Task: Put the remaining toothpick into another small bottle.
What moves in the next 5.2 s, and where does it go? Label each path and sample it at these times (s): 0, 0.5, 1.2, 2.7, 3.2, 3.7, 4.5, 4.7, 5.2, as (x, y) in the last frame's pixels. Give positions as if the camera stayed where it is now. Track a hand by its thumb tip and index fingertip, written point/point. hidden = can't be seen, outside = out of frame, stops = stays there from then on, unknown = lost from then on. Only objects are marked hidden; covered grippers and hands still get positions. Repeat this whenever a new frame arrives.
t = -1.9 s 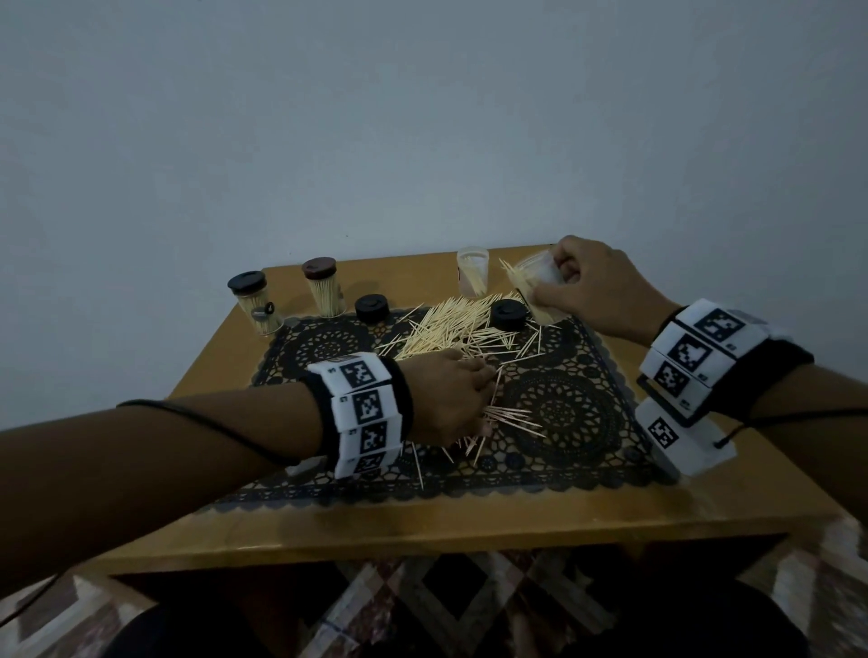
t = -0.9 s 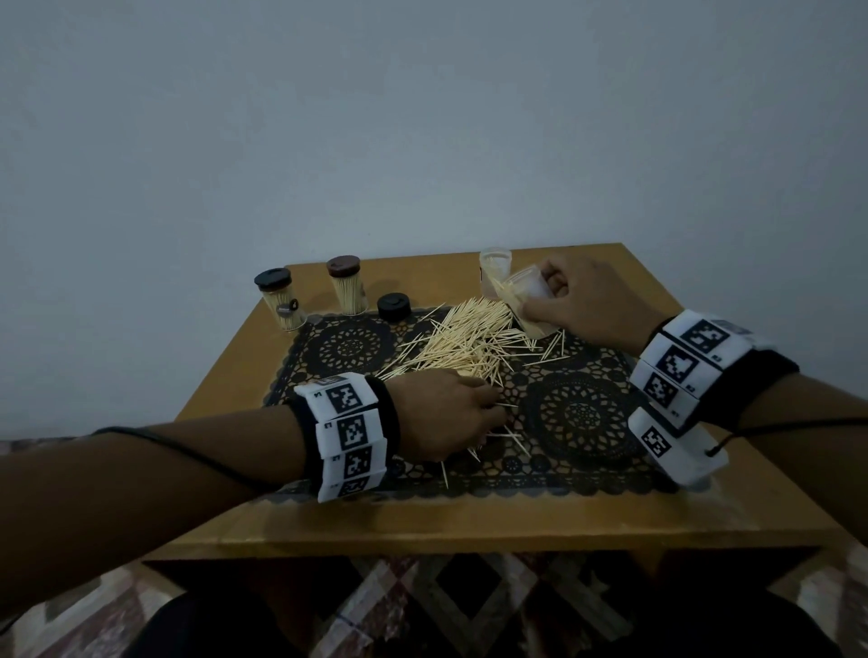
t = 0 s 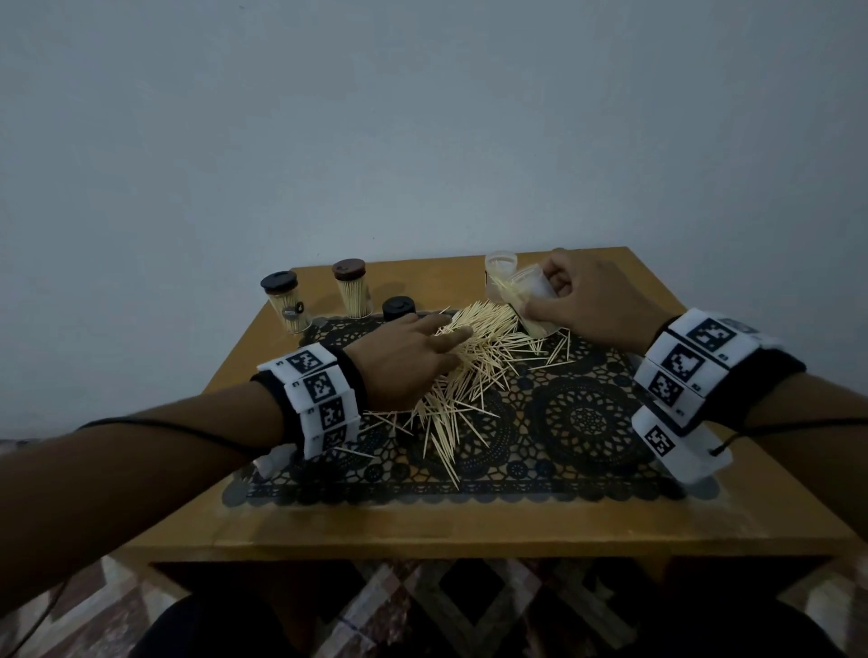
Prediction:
small clear plastic toothpick bottle: (533, 296) (531, 296) (525, 313) (527, 305) (518, 312) (518, 312) (511, 330) (505, 348) (502, 347)
pile of loose wooden toothpicks: (472, 358) (468, 349) (450, 358) (459, 352) (450, 354) stops
left hand: (436, 375)/(465, 357) (468, 438)/(493, 393) (470, 504)/(513, 453) (418, 376)/(433, 339) (389, 422)/(376, 379) (352, 470)/(366, 389) (416, 384)/(405, 339) (425, 405)/(407, 340) (418, 388)/(414, 338)
right hand: (516, 307)/(534, 283) (513, 306)/(531, 282) (507, 326)/(527, 306) (509, 318)/(527, 297) (499, 324)/(522, 306) (500, 326)/(521, 308) (497, 344)/(515, 322) (493, 361)/(500, 332) (485, 361)/(498, 331)

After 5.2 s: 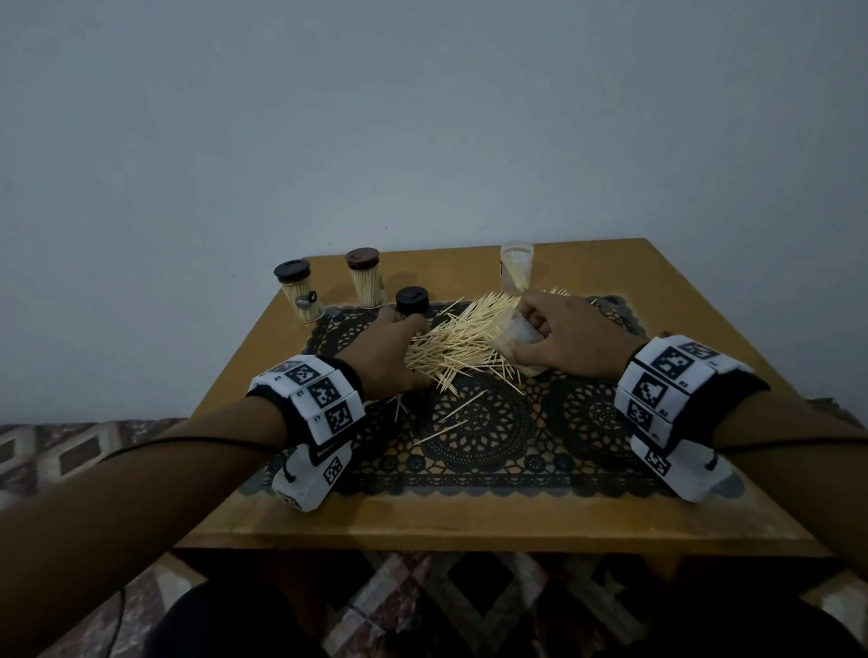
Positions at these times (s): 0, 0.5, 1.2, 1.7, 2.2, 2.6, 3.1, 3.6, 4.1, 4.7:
left hand: (432, 380)/(428, 329) (432, 378)/(417, 348) (406, 365)/(424, 334) (421, 372)/(423, 351) (431, 359)/(436, 356) (421, 336)/(428, 334) (442, 338)/(452, 323) (479, 330)/(493, 312) (456, 313)/(481, 285) (460, 348)/(466, 342)

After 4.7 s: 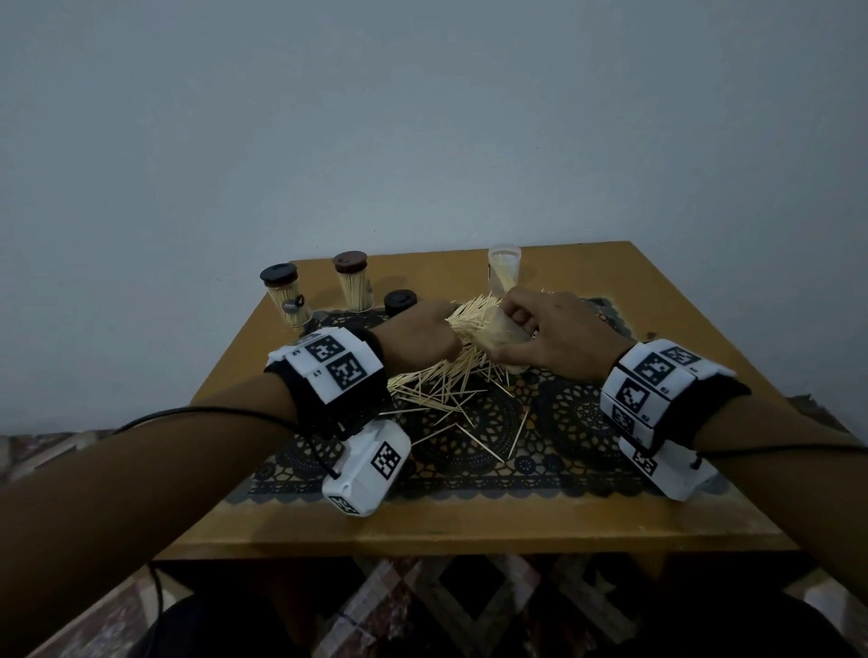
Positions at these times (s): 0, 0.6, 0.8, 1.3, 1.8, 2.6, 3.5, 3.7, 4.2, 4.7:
small clear plastic toothpick bottle: (505, 334) (504, 338) (505, 330) (519, 322) (519, 323) (518, 325) (517, 326) (517, 328) (506, 338) (504, 347)
left hand: (449, 351)/(456, 345) (457, 342)/(471, 279) (446, 335)/(473, 300) (504, 444)/(538, 413) (469, 431)/(497, 393) (364, 377)/(344, 353) (393, 424)/(390, 388) (390, 401)/(392, 390) (389, 385)/(379, 390) (414, 345)/(392, 351)
right hand: (487, 356)/(500, 323) (491, 367)/(493, 332) (492, 350)/(500, 317) (503, 337)/(523, 313) (504, 340)/(522, 317) (502, 342)/(519, 316) (502, 344)/(519, 319) (502, 344)/(518, 319) (491, 355)/(501, 323) (493, 370)/(491, 336)

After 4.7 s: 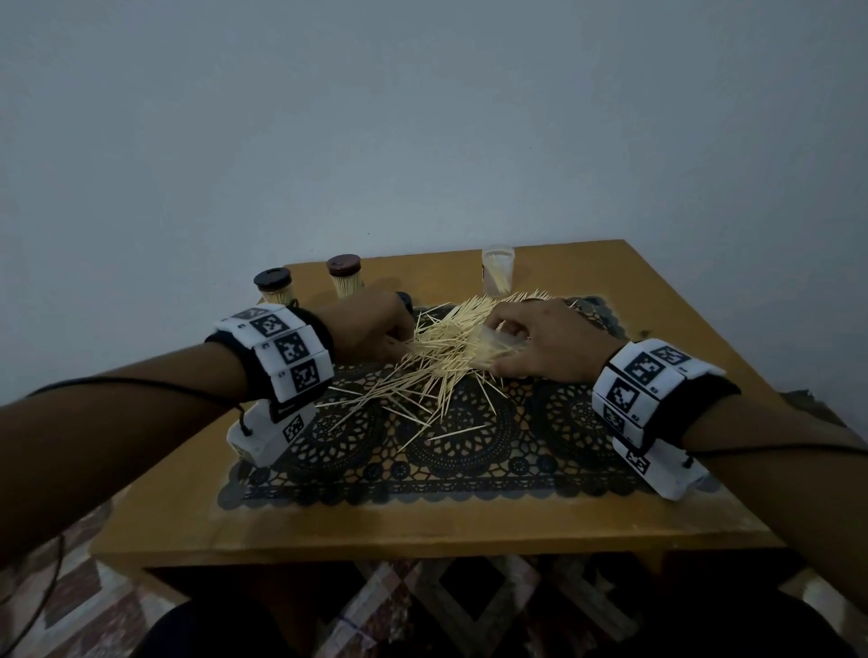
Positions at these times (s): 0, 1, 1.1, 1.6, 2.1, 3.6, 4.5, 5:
small clear plastic toothpick bottle: (498, 347) (494, 340) (499, 333) (508, 323) (513, 324) (500, 342) (499, 348) (492, 343)
pile of loose wooden toothpicks: (442, 351) (444, 357) (451, 352) (462, 344) (476, 341) (449, 353) (451, 365) (450, 367)
left hand: (408, 348)/(386, 353) (445, 321)/(458, 312) (448, 377)/(444, 323) (460, 391)/(426, 332) (464, 357)/(465, 325) (430, 346)/(424, 328) (462, 352)/(473, 319) (456, 335)/(474, 292)
right hand: (487, 371)/(485, 337) (489, 363)/(492, 320) (489, 358)/(494, 320) (498, 346)/(507, 312) (502, 345)/(514, 311) (494, 362)/(496, 328) (490, 370)/(487, 333) (480, 368)/(488, 335)

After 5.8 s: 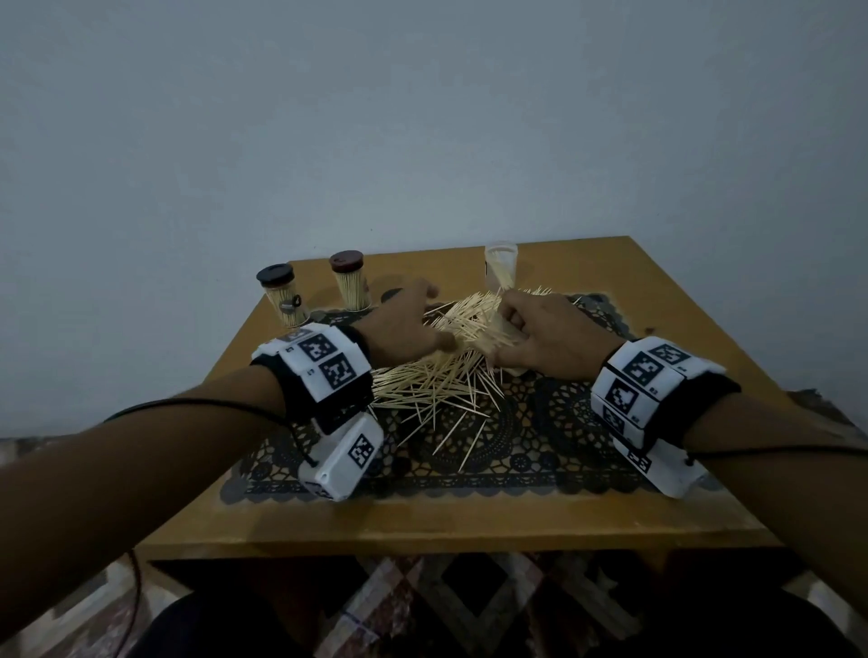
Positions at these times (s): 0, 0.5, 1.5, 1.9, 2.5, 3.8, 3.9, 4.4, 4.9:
pile of loose wooden toothpicks: (450, 360) (463, 346) (454, 354) (454, 354) (458, 358) (460, 364) stops
left hand: (465, 344)/(440, 299) (439, 384)/(431, 356) (445, 336)/(452, 331) (433, 338)/(442, 342) (454, 333)/(466, 319) (454, 356)/(474, 325) (454, 359)/(476, 331) (463, 359)/(470, 337) (466, 368)/(471, 348)
right hand: (484, 357)/(501, 326) (496, 345)/(515, 317) (485, 355)/(501, 324) (482, 359)/(500, 326) (487, 366)/(492, 330) (486, 365)/(484, 316) (487, 366)/(485, 317) (485, 366)/(483, 329) (484, 364)/(483, 338)

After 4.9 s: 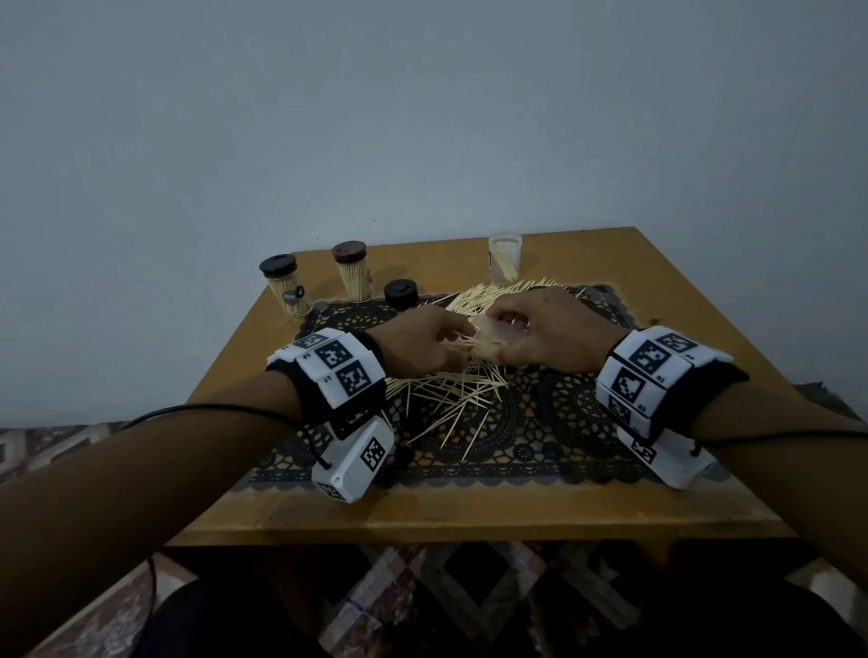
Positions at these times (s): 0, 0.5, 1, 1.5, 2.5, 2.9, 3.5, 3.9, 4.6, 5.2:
pile of loose wooden toothpicks: (462, 358) (459, 359) (455, 345) (459, 345) (459, 350) (453, 353) stops
left hand: (469, 359)/(475, 339) (465, 343)/(461, 325) (449, 395)/(413, 349) (431, 365)/(431, 351) (458, 344)/(459, 334) (472, 312)/(472, 314) (383, 410)/(386, 353) (385, 367)/(391, 354) (376, 371)/(383, 370) (409, 410)/(403, 356)

